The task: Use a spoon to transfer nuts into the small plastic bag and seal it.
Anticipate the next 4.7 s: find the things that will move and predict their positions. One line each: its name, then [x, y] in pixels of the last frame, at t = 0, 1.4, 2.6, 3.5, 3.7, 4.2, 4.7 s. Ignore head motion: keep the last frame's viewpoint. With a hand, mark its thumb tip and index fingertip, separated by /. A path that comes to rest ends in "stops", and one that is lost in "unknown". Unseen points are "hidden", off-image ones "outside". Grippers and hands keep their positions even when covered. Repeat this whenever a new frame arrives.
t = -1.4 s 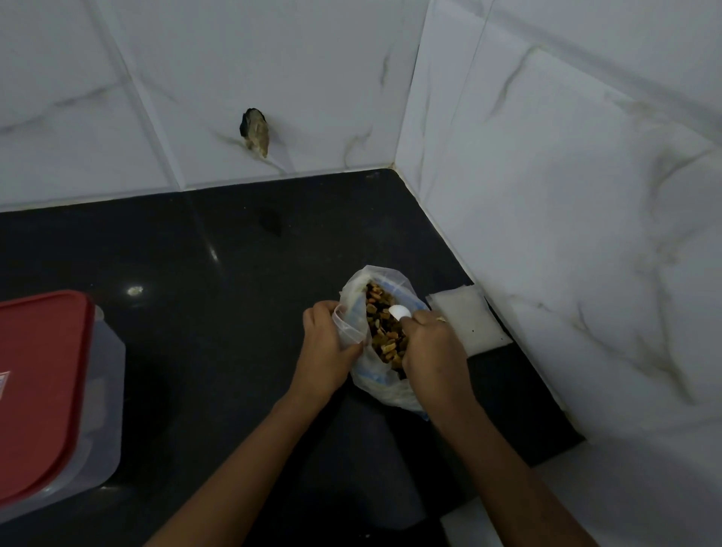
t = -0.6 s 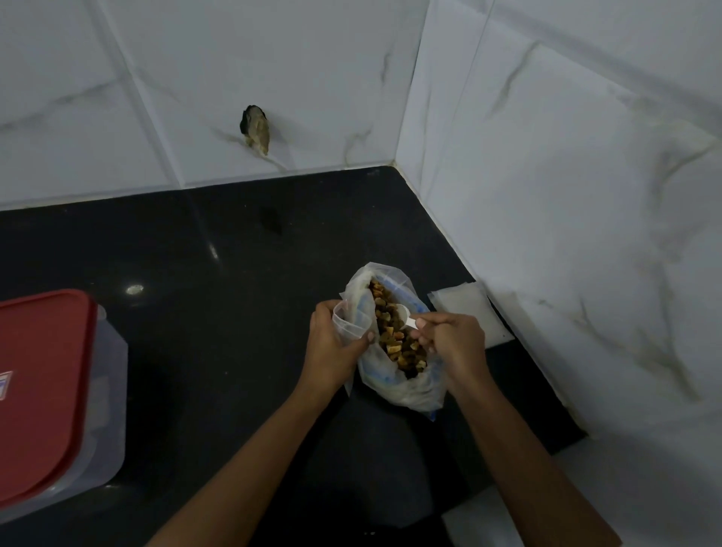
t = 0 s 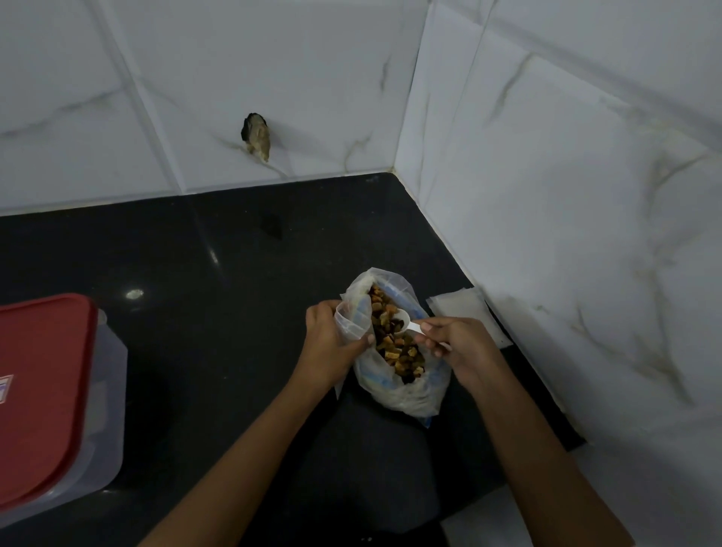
white plastic spoon: [411, 325] [392, 297] hidden hidden hidden hidden [403, 321]
small clear zip bag: [349, 335] [365, 313] [347, 316] [332, 327] [332, 330] [325, 326] [297, 337]
left hand: [373, 333]/[347, 297] [391, 314]/[370, 278] [365, 313]/[349, 279] [335, 295]/[340, 291] [335, 299]/[342, 297] [324, 296]/[330, 293] [280, 306]/[287, 310]
right hand: [423, 330]/[412, 326] [419, 299]/[404, 289] [376, 302]/[373, 299] [361, 297]/[375, 273] [360, 299]/[374, 275] [352, 300]/[360, 280] [318, 303]/[318, 304]

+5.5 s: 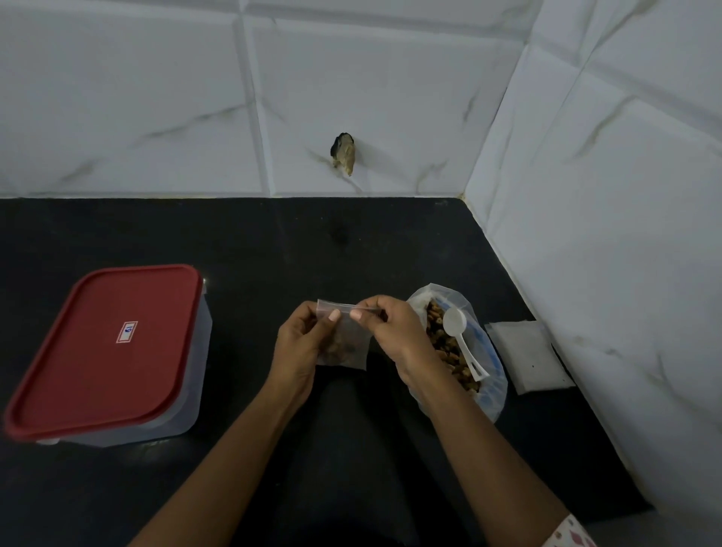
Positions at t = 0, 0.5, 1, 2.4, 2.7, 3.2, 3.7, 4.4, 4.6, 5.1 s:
small clear zip bag: [343, 335] [318, 333] [291, 335] [272, 325] stops
small clear zip bag: hidden hidden hidden hidden hidden hidden [518, 342] [532, 344] [509, 331] [438, 321]
left hand: [336, 312]/[340, 313] [299, 307]/[317, 311] [266, 314]/[278, 317] [282, 314]/[252, 291] [361, 293]/[333, 259] [526, 366]/[525, 316] [522, 350]/[501, 323] [516, 328]/[516, 313] [487, 309]/[497, 295] [450, 298]/[449, 272]
right hand: [352, 307]/[350, 308] [320, 308]/[322, 306] [302, 311]/[306, 312] [301, 303]/[292, 280] [390, 282]/[386, 263] [534, 332]/[532, 307] [533, 343]/[542, 328] [553, 343]/[559, 311] [527, 313]/[531, 290] [458, 300]/[462, 303]

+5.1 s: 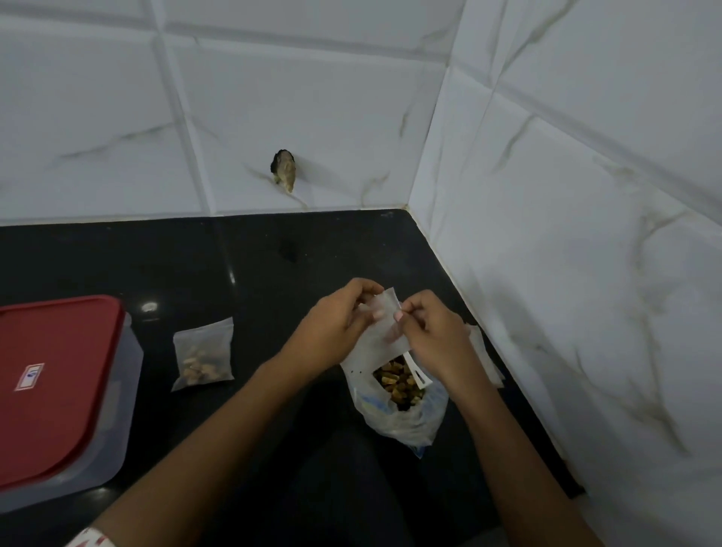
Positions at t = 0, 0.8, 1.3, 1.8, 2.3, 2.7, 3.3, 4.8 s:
white plastic spoon: [412, 364] [412, 364] [394, 347] [419, 351] [398, 363] [403, 367] [417, 358] [410, 347]
small clear zip bag: [376, 334] [341, 351] [350, 362] [350, 364] [355, 369] [354, 365] [350, 358] [350, 351]
left hand: [385, 311]/[384, 285] [360, 366]/[350, 324] [375, 378]/[354, 332] [375, 377]/[352, 337] [376, 371]/[353, 338] [374, 363]/[358, 331] [379, 374]/[351, 326] [372, 356]/[351, 326]
right hand: [394, 312]/[397, 314] [415, 336]/[416, 335] [403, 345]/[409, 342] [420, 355]/[424, 338] [394, 380]/[393, 351] [420, 369]/[405, 369] [437, 365]/[420, 360] [421, 352]/[416, 335]

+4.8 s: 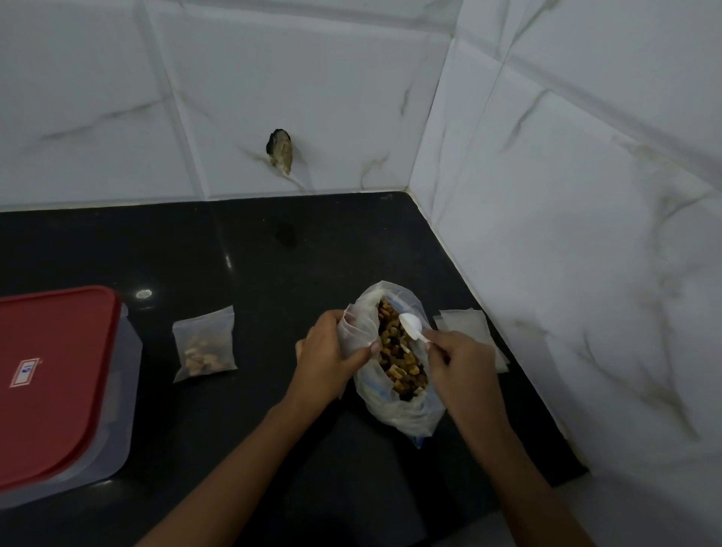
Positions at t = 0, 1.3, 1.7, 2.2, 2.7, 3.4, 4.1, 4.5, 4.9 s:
white plastic spoon: [420, 335] [409, 344] [410, 342] [427, 333] [391, 323] [409, 314] [402, 336] [402, 340] [406, 343]
left hand: [378, 343]/[356, 313] [372, 339]/[353, 316] [371, 341]/[353, 318] [391, 348]/[361, 305] [399, 346]/[374, 308] [389, 339]/[366, 304] [374, 348]/[354, 318] [372, 344]/[352, 313] [379, 346]/[361, 312]
right hand: [428, 339]/[423, 321] [419, 352]/[407, 351] [421, 348]/[409, 346] [442, 345]/[425, 340] [410, 327]/[391, 318] [425, 324]/[411, 311] [406, 344]/[403, 326] [410, 341]/[403, 336] [416, 347]/[402, 344]

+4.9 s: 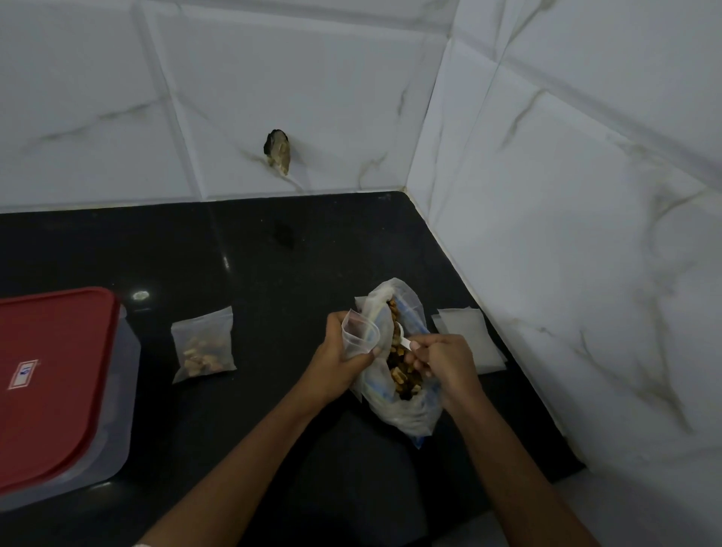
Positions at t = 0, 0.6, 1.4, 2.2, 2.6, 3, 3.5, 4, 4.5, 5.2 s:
white plastic spoon: [405, 342] [411, 341] [404, 319] [412, 315] [405, 334] [405, 337] stops
small clear zip bag: [359, 341] [355, 340] [374, 322] [366, 323] [357, 324] [346, 327] [324, 347] [296, 370] [271, 378] [250, 371]
left hand: [378, 345]/[360, 312] [376, 342]/[355, 313] [400, 339]/[374, 299] [392, 332]/[375, 302] [383, 329]/[360, 297] [369, 329]/[346, 298] [311, 324]/[318, 327] [275, 351]/[279, 353] [250, 360]/[256, 358] [218, 351]/[227, 350]
right hand: [414, 346]/[401, 344] [422, 350]/[408, 349] [420, 324]/[403, 318] [423, 327]/[413, 311] [401, 328]/[404, 319] [368, 321]/[363, 321] [352, 325]/[349, 310] [318, 339]/[316, 341] [286, 350]/[281, 355] [254, 345]/[252, 345]

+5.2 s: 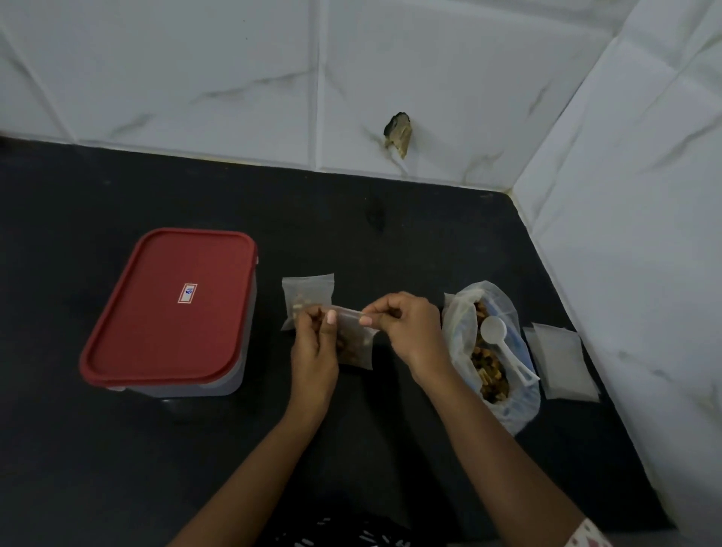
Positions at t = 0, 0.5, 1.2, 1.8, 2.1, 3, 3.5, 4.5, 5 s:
small clear zip bag: [352, 337] [335, 329] [316, 316] [315, 311] [318, 305] [309, 320] stops
small clear zip bag: hidden hidden hidden hidden hidden hidden [559, 348] [558, 327] [509, 352]
left hand: [331, 313]/[337, 313] [315, 311]/[301, 297] [304, 312]/[285, 285] [305, 305]/[282, 281] [313, 301]/[279, 272] [540, 327]/[512, 293] [567, 361]/[536, 323] [524, 310]/[536, 312] [478, 320]/[502, 327]
right hand: [361, 315]/[360, 314] [355, 315]/[354, 316] [335, 304]/[327, 298] [333, 298]/[328, 293] [344, 292]/[343, 284] [559, 302]/[559, 281] [562, 357]/[576, 330] [576, 315]/[586, 300] [523, 332]/[537, 324]

